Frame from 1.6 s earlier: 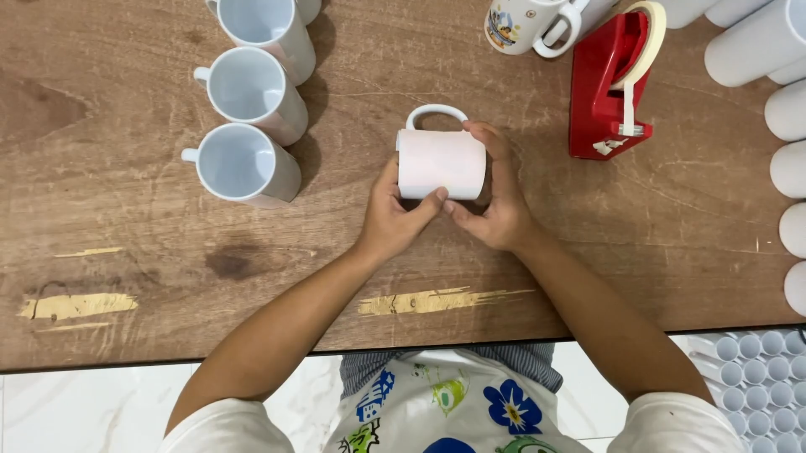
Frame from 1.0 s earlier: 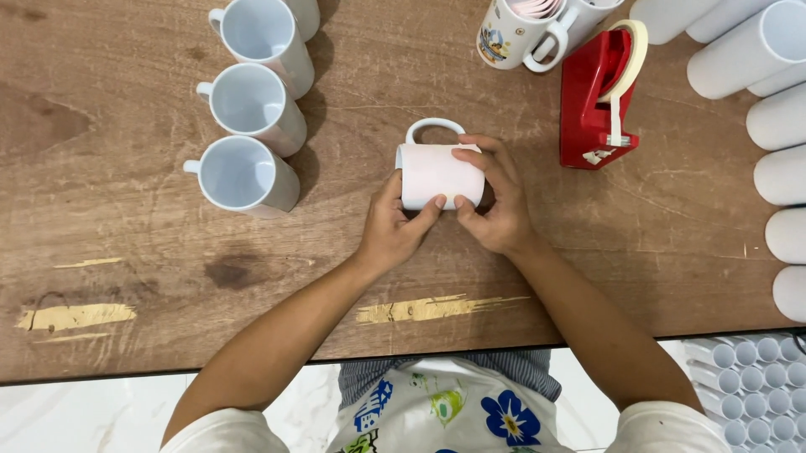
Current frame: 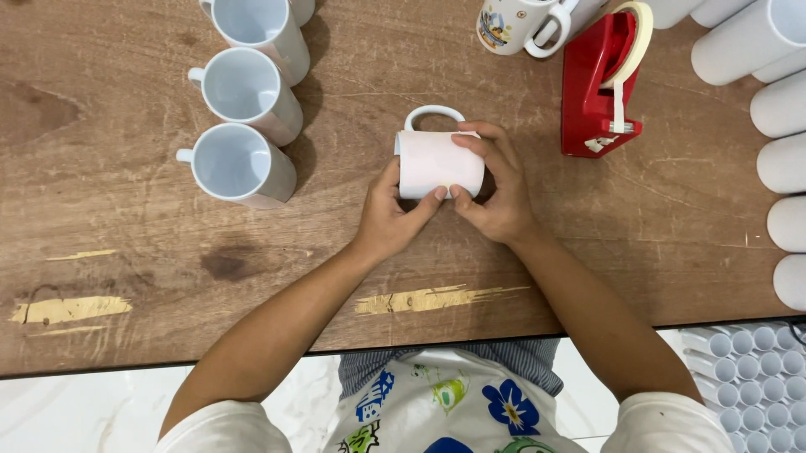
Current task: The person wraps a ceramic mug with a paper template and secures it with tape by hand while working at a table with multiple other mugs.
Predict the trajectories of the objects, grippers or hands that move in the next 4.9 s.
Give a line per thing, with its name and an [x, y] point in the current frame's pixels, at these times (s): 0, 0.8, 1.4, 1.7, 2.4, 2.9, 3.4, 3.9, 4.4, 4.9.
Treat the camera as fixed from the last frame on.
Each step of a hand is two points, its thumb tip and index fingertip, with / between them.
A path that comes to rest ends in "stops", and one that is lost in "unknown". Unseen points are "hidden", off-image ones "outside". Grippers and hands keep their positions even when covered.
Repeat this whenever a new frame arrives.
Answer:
left hand: [448, 190]/[435, 174] [444, 190]/[429, 178] [435, 187]/[431, 182] [424, 173]/[421, 158] [441, 189]/[433, 178] stops
right hand: [450, 184]/[453, 136] [445, 188]/[453, 141] [453, 198]/[481, 133] [447, 204]/[482, 158] [461, 194]/[502, 116] [450, 188]/[483, 122] [449, 189]/[479, 123] [447, 191]/[481, 125] [445, 193]/[481, 129] [450, 193]/[482, 132]

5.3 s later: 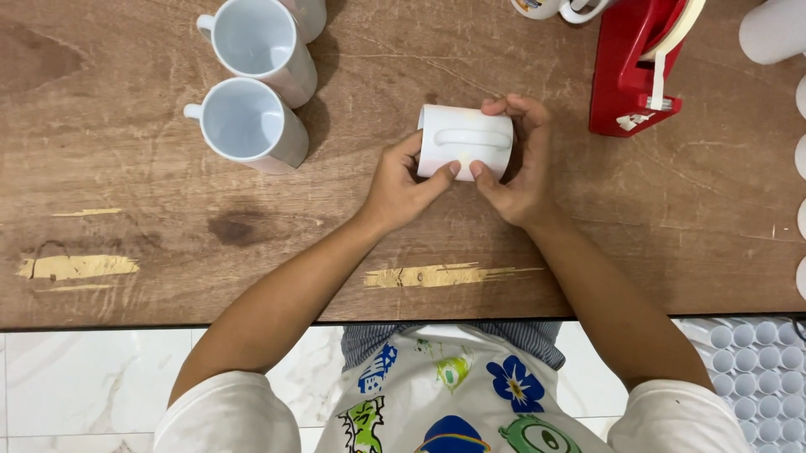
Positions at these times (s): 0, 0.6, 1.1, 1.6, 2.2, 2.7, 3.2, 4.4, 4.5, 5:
left hand: [459, 164]/[456, 148] [448, 167]/[452, 155] [466, 180]/[458, 170] [454, 171]/[453, 155] [458, 166]/[445, 166] [463, 163]/[448, 166] [460, 162]/[446, 165] [466, 165]/[447, 149] [463, 165]/[444, 148] [457, 168]/[442, 146]
right hand: [469, 164]/[513, 98] [469, 165]/[508, 106] [470, 179]/[515, 81] [464, 176]/[504, 113] [478, 170]/[484, 118] [469, 161]/[483, 131] stops

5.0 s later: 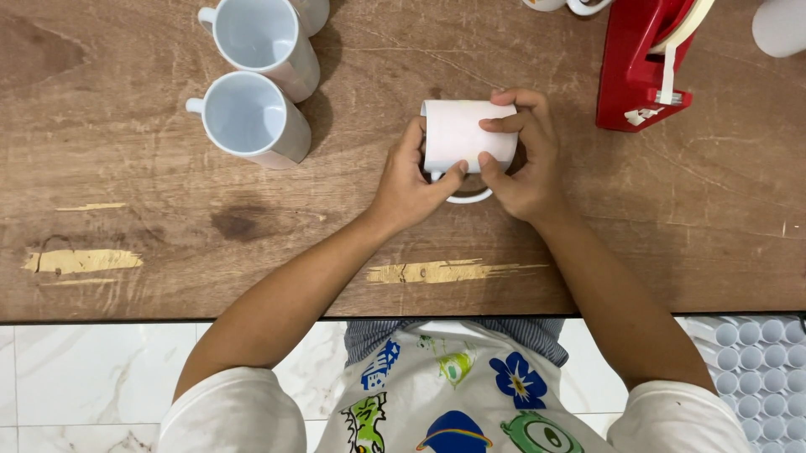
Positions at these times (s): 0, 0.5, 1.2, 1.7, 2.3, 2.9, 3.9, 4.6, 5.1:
white mug wrapped in pink paper: [470, 136] [474, 134] [469, 132] [476, 137] [475, 138] [475, 138] [477, 139] [452, 172] [438, 185]
left hand: [460, 164]/[445, 141] [466, 181]/[446, 152] [457, 159]/[446, 150] [474, 164]/[461, 161] [473, 166]/[458, 168] [472, 166]/[457, 168] [470, 186]/[460, 177] [456, 213]/[464, 200] [448, 228]/[457, 209]
right hand: [479, 152]/[484, 129] [481, 178]/[529, 69] [466, 187]/[502, 108] [480, 167]/[489, 122] [483, 165]/[487, 120] [491, 163]/[490, 123] [545, 163]/[541, 74] [453, 223]/[469, 130] [435, 231]/[453, 143]

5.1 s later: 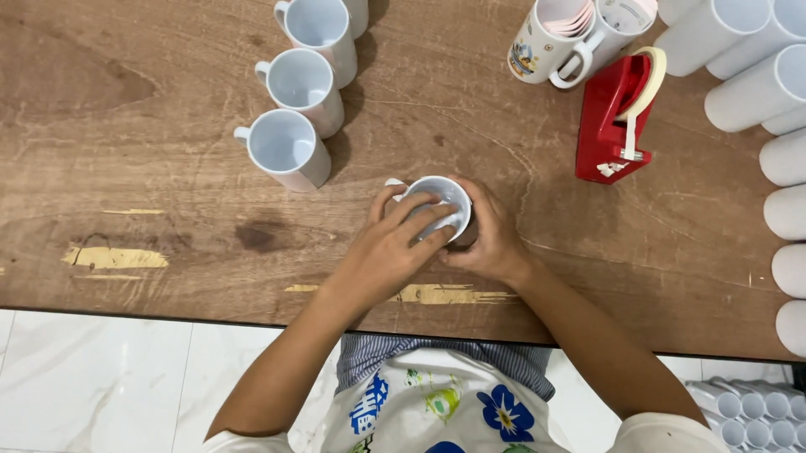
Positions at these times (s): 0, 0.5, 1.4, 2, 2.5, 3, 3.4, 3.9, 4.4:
white mug wrapped in pink paper: [438, 211] [437, 212] [439, 123] [434, 5] outside outside stops
left hand: [445, 246]/[453, 230] [441, 249]/[405, 195] [413, 185]/[389, 151] [448, 42]/[403, 22] outside outside outside outside outside
right hand: [434, 254]/[453, 179] [430, 253]/[453, 178] [421, 163]/[467, 92] [414, 36]/outside outside outside outside outside outside

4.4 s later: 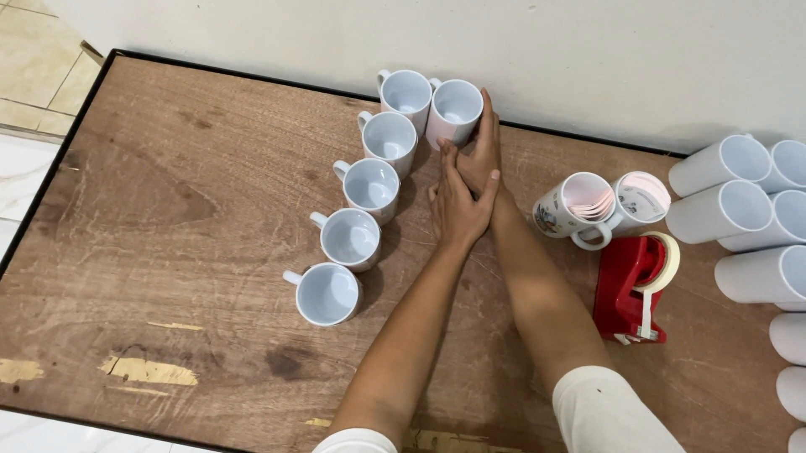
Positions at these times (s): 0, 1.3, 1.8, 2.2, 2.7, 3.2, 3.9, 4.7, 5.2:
plain white ceramic mug: [766, 274] [766, 274] [766, 274] [766, 274] [796, 279] [788, 296] [582, 391] [492, 320] [487, 314]
left hand: [497, 172]/[452, 146] [526, 294]/[499, 252] outside/[738, 428] [785, 373]/[752, 321] outside/[776, 274] outside/[794, 301] outside/[595, 366] [488, 350]/[490, 322] [481, 347]/[485, 336]
right hand: [437, 141]/[485, 91] [493, 262]/[518, 221] [668, 406]/[689, 380] [755, 338]/[804, 335] outside [768, 296]/outside [625, 380]/[589, 338] [521, 340]/[520, 301] [528, 327]/[515, 293]

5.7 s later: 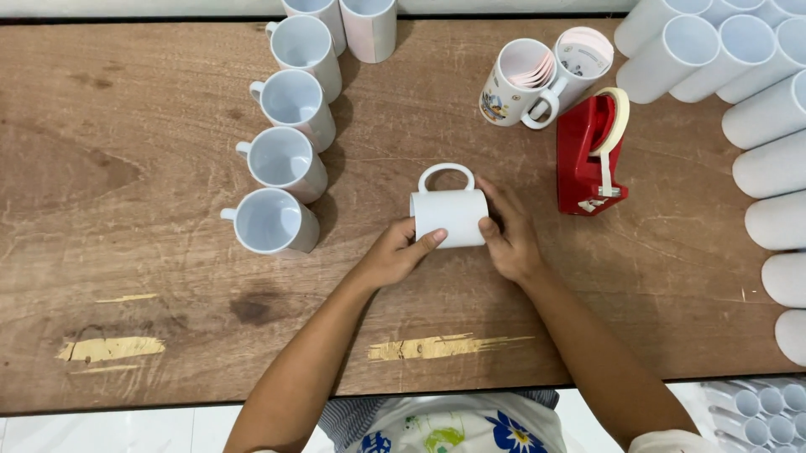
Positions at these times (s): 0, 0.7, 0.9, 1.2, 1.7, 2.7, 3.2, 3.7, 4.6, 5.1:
pink paper template: hidden hidden hidden [523, 78] [534, 71] [447, 225] [453, 227] [452, 232] stops
left hand: [441, 231]/[449, 239] [441, 235]/[444, 238] [441, 235]/[445, 238] [440, 235]/[445, 238] [438, 235]/[438, 243] [434, 230]/[444, 231] [428, 227]/[406, 233] [437, 258]/[432, 213] [434, 263]/[430, 216] [433, 263]/[429, 215]
right hand: [482, 220]/[478, 177] [539, 98]/[509, 86] [552, 94]/[518, 94] [542, 70]/[519, 61] [550, 31]/[545, 26] [460, 239]/[453, 219] [458, 250]/[460, 215] [457, 253]/[460, 222] stops

